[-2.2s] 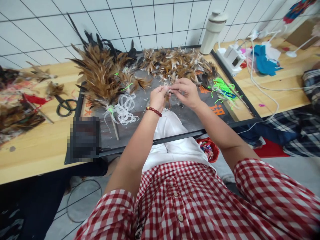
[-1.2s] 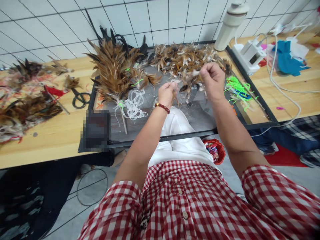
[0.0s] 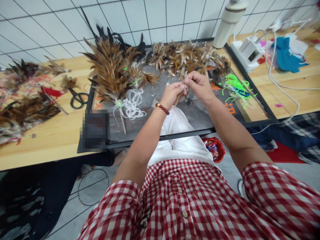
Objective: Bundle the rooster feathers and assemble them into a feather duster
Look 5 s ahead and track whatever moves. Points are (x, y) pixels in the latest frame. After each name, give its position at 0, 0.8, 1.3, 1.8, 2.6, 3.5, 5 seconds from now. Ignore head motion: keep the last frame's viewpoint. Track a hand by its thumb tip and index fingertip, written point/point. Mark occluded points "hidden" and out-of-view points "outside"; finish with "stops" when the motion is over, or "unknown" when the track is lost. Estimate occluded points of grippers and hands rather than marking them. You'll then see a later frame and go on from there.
small bunch of brown feathers: (182, 92) (168, 84) (172, 89) (149, 79) (172, 84) (172, 87) (167, 85)
left hand: (188, 81)/(185, 88) (168, 72)/(169, 78) (173, 76)/(174, 79) (145, 68)/(151, 72) (172, 74)/(172, 80) (175, 77)/(174, 80) (168, 71)/(170, 80)
right hand: (183, 80)/(184, 85) (177, 80)/(182, 84) (172, 84)/(181, 88) (172, 85)/(173, 86) (173, 66)/(176, 74) (173, 79)/(173, 82) (182, 79)/(186, 80)

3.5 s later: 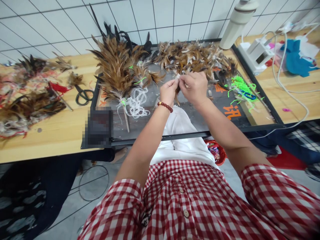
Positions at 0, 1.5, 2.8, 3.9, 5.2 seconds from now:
small bunch of brown feathers: (177, 87) (172, 85) (178, 87) (171, 86) (183, 89)
left hand: (180, 77)/(180, 80) (174, 71)/(175, 80) (180, 74)/(181, 80) (174, 74)/(174, 79) (189, 78)/(188, 84)
right hand: (179, 79)/(178, 82) (187, 79)/(192, 80) (186, 72)/(185, 77) (183, 84)/(185, 86) (182, 75)/(186, 81)

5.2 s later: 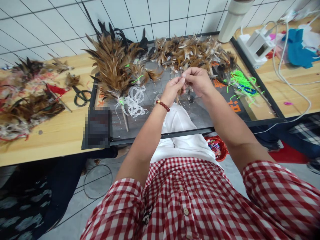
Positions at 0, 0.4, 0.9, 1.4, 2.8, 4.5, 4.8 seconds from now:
small bunch of brown feathers: (181, 85) (171, 83) (172, 82) (172, 82) (168, 82) (185, 89) (182, 88)
left hand: (186, 74)/(185, 81) (171, 71)/(173, 77) (172, 72)/(175, 77) (169, 69)/(173, 74) (165, 68)/(170, 73) (186, 82)/(187, 88) (183, 79)/(185, 87)
right hand: (178, 71)/(184, 77) (188, 82)/(190, 81) (177, 75)/(185, 74) (178, 73)/(185, 72) (190, 75)/(190, 75) (184, 83)/(184, 82) (184, 84)/(186, 81)

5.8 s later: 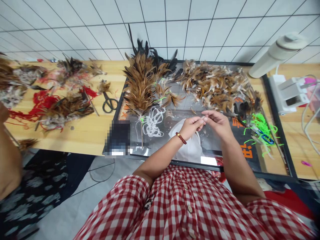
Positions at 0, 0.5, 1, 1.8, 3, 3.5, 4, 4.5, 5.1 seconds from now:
small bunch of brown feathers: (202, 122) (203, 123) (193, 118) (200, 120) (193, 116) (183, 115) (190, 116) stops
left hand: (208, 119)/(204, 125) (209, 117)/(204, 125) (197, 108)/(195, 116) (204, 116)/(203, 122) (195, 107)/(194, 113) (182, 104)/(183, 111) (192, 106)/(192, 113) stops
right hand: (203, 119)/(201, 116) (203, 117)/(203, 118) (206, 132)/(208, 131) (206, 115)/(205, 113) (195, 117)/(200, 113) (207, 113)/(206, 109) (199, 113)/(199, 114) (196, 111)/(199, 113) (198, 110)/(200, 113)

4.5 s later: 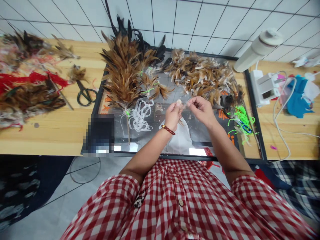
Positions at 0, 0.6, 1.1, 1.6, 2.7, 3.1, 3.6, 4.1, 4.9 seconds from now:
small bunch of brown feathers: (179, 109) (181, 109) (184, 110) (190, 112) (182, 110) (175, 108) (172, 109) (171, 107) (187, 111)
left hand: (182, 100)/(182, 107) (182, 99)/(182, 108) (187, 100)/(185, 112) (196, 106)/(191, 114) (184, 100)/(185, 103) (173, 96)/(174, 103) (167, 98)/(170, 103) (169, 96)/(171, 103) (190, 103)/(190, 106)
right hand: (185, 104)/(188, 106) (188, 103)/(189, 106) (186, 105)/(187, 106) (191, 105)/(192, 109) (183, 104)/(192, 103) (181, 116)/(185, 111) (191, 86)/(190, 89) (186, 126)/(185, 129) (186, 107)/(196, 104)

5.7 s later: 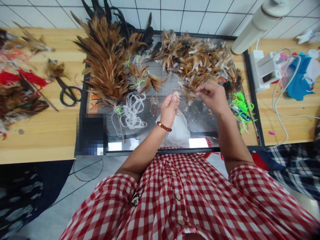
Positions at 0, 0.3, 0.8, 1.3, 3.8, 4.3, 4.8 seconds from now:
small bunch of brown feathers: (177, 101) (172, 100) (181, 103) (178, 103) (184, 104) (190, 106) (186, 105)
left hand: (178, 93)/(177, 102) (172, 90)/(173, 100) (184, 94)/(183, 102) (179, 93)/(180, 99) unknown
right hand: (194, 94)/(194, 95) (193, 102)/(190, 104) (188, 102)/(195, 98) (189, 103)/(197, 98) (187, 102)/(189, 102) (192, 102)/(190, 103) (190, 102)/(184, 97)

